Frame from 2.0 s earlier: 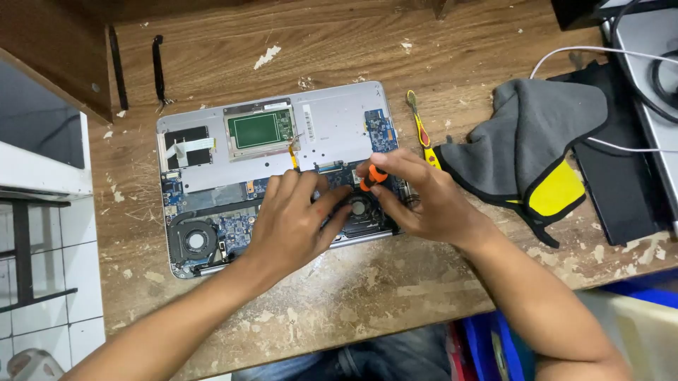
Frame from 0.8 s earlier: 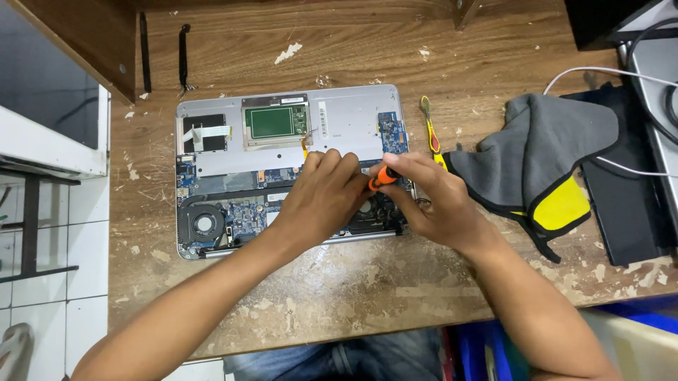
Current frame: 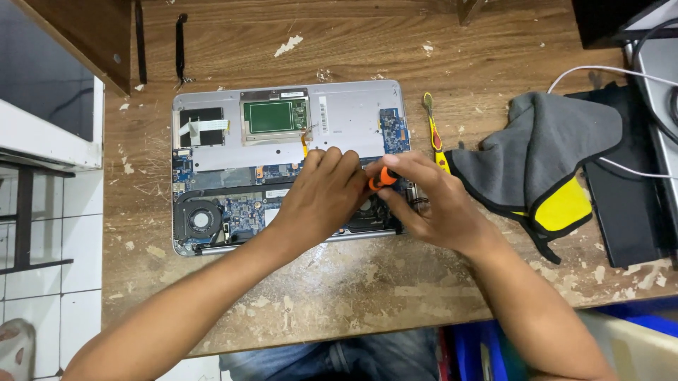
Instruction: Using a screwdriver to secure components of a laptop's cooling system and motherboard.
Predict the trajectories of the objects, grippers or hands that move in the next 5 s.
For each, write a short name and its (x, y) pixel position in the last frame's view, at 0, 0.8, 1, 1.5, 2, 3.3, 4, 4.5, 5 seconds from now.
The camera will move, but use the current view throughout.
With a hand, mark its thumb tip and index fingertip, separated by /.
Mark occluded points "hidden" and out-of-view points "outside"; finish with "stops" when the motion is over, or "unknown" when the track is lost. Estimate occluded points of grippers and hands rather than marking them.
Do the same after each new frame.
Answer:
orange and black screwdriver: (382, 179) (398, 167) (411, 155) (413, 152) (411, 154) (385, 149) (343, 136) (334, 133) (339, 129)
left hand: (369, 185)/(356, 181) (372, 188)/(359, 177) (365, 178)/(359, 174) (369, 189)/(364, 186) (371, 186)/(361, 182) (311, 146)/(308, 111) (270, 122)/(281, 102) (258, 125)/(285, 97) (271, 124)/(278, 115)
right hand: (378, 192)/(380, 154) (396, 177)/(414, 131) (413, 165)/(446, 114) (409, 165)/(444, 110) (405, 166)/(441, 110) (395, 154)/(413, 138) (360, 152)/(362, 136) (351, 149)/(349, 141) (356, 144)/(352, 132)

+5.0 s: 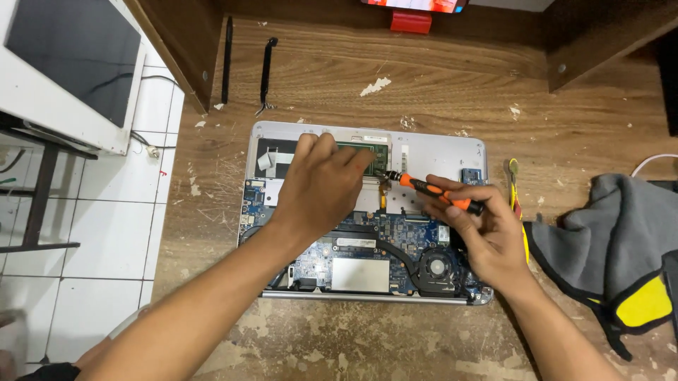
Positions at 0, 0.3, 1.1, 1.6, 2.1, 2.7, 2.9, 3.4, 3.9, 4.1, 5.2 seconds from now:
orange and black screwdriver: (432, 190) (479, 197) (491, 258) (478, 257) (476, 257) (460, 260) (464, 261) (455, 261) (457, 258) (459, 261) (466, 255)
left hand: (354, 170)/(363, 161) (398, 194)/(394, 196) (432, 273)/(431, 256) (433, 276)/(429, 255) (431, 275)/(429, 255) (433, 276)/(429, 257) (435, 277)/(431, 259) (431, 277)/(426, 258) (432, 278)/(424, 257) (433, 276)/(424, 257) (427, 275)/(425, 250)
right hand: (449, 210)/(447, 197) (510, 196)/(518, 181) (470, 262)/(531, 238) (455, 259)/(507, 241) (454, 260)/(505, 244) (444, 265)/(474, 261) (447, 264)/(477, 261) (443, 267)/(462, 263) (440, 264)/(472, 257) (438, 266)/(474, 262) (446, 257)/(490, 248)

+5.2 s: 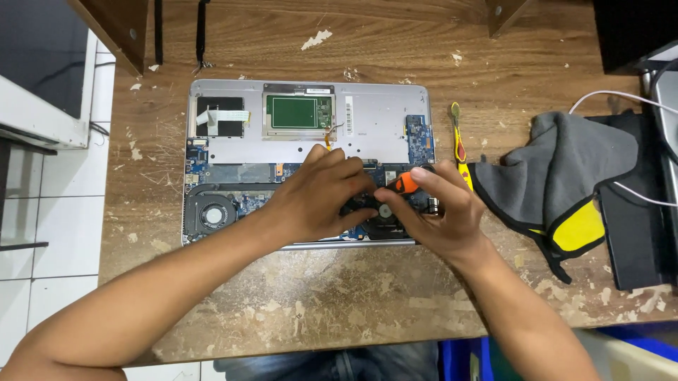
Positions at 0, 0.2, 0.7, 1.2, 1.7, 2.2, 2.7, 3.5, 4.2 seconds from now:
orange and black screwdriver: (399, 186) (399, 187) (395, 189) (388, 190) (385, 194) (384, 194) (387, 191) stops
right hand: (386, 194)/(416, 172) (386, 195)/(415, 173) (385, 201)/(412, 180) (375, 201)/(392, 167) (374, 209)/(389, 175) (383, 205)/(392, 179) (385, 203)/(394, 176) (380, 206)/(389, 175) (388, 203)/(397, 174)

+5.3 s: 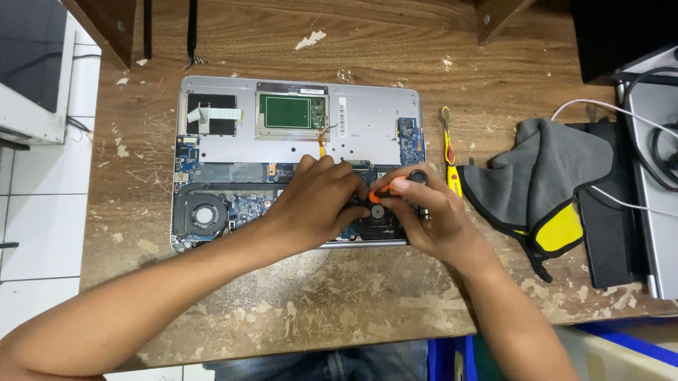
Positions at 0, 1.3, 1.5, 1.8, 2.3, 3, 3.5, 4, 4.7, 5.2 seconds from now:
orange and black screwdriver: (386, 192) (392, 192) (389, 196) (393, 191) (404, 181) (410, 178) (413, 177) (424, 169) (392, 167) (371, 137)
left hand: (365, 214)/(358, 201) (365, 213)/(359, 200) (365, 214)/(360, 199) (364, 213)/(359, 200) (363, 213)/(361, 195) (363, 203)/(359, 197) (364, 197)/(358, 192) (356, 192)/(359, 190) (329, 156)/(337, 152) (310, 121)/(317, 120)
right hand: (385, 201)/(393, 182) (384, 201)/(404, 164) (378, 209)/(401, 175) (387, 201)/(407, 166) (394, 197)/(431, 150) (399, 194)/(437, 146) (400, 192)/(444, 143) (413, 183)/(468, 135) (402, 172)/(420, 156) (380, 148)/(384, 138)

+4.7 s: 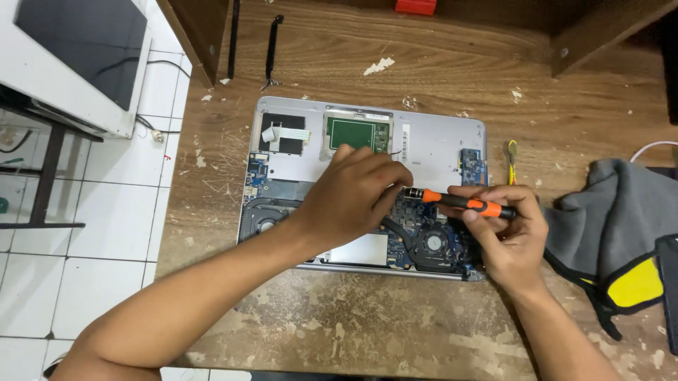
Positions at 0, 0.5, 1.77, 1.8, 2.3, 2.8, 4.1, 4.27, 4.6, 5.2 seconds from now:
orange and black screwdriver: (458, 202) (440, 170) (441, 157) (445, 159) (503, 205) (484, 223) (462, 216) (458, 217) (456, 220) (448, 221)
left hand: (399, 187)/(407, 185) (382, 152)/(389, 150) (355, 141)/(371, 123) (356, 139)/(371, 122) (419, 240)/(424, 227) (432, 288)/(427, 245) (418, 258)/(409, 223) (415, 256)/(406, 224) (416, 257)/(398, 227) (414, 262)/(399, 229)
right hand: (469, 208)/(490, 194) (449, 182)/(453, 173) (441, 152)/(463, 139) (445, 154)/(468, 140) (486, 215)/(532, 172) (460, 228)/(501, 194) (437, 222)/(481, 202) (432, 223)/(478, 204) (425, 226)/(478, 212) (424, 230)/(463, 218)

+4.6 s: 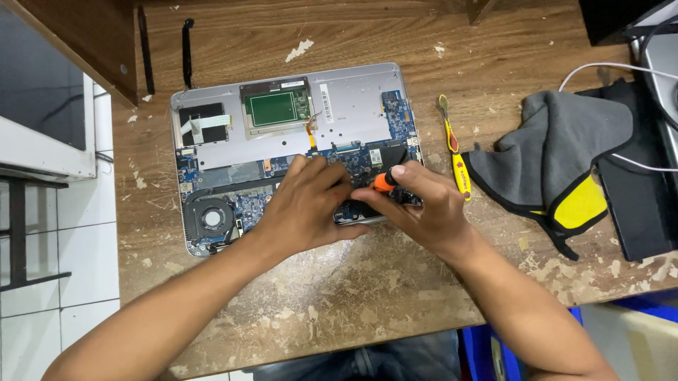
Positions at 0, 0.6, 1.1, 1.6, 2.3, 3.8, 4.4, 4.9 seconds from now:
orange and black screwdriver: (383, 182) (377, 185) (377, 179) (372, 185) (364, 193) (365, 187) (370, 180) (369, 180)
right hand: (362, 194)/(396, 170) (362, 198)/(383, 178) (363, 194)/(385, 166) (364, 200)/(379, 176) (363, 206)/(366, 187) (366, 202)/(365, 176) (362, 197)/(371, 167) (362, 198)/(368, 167)

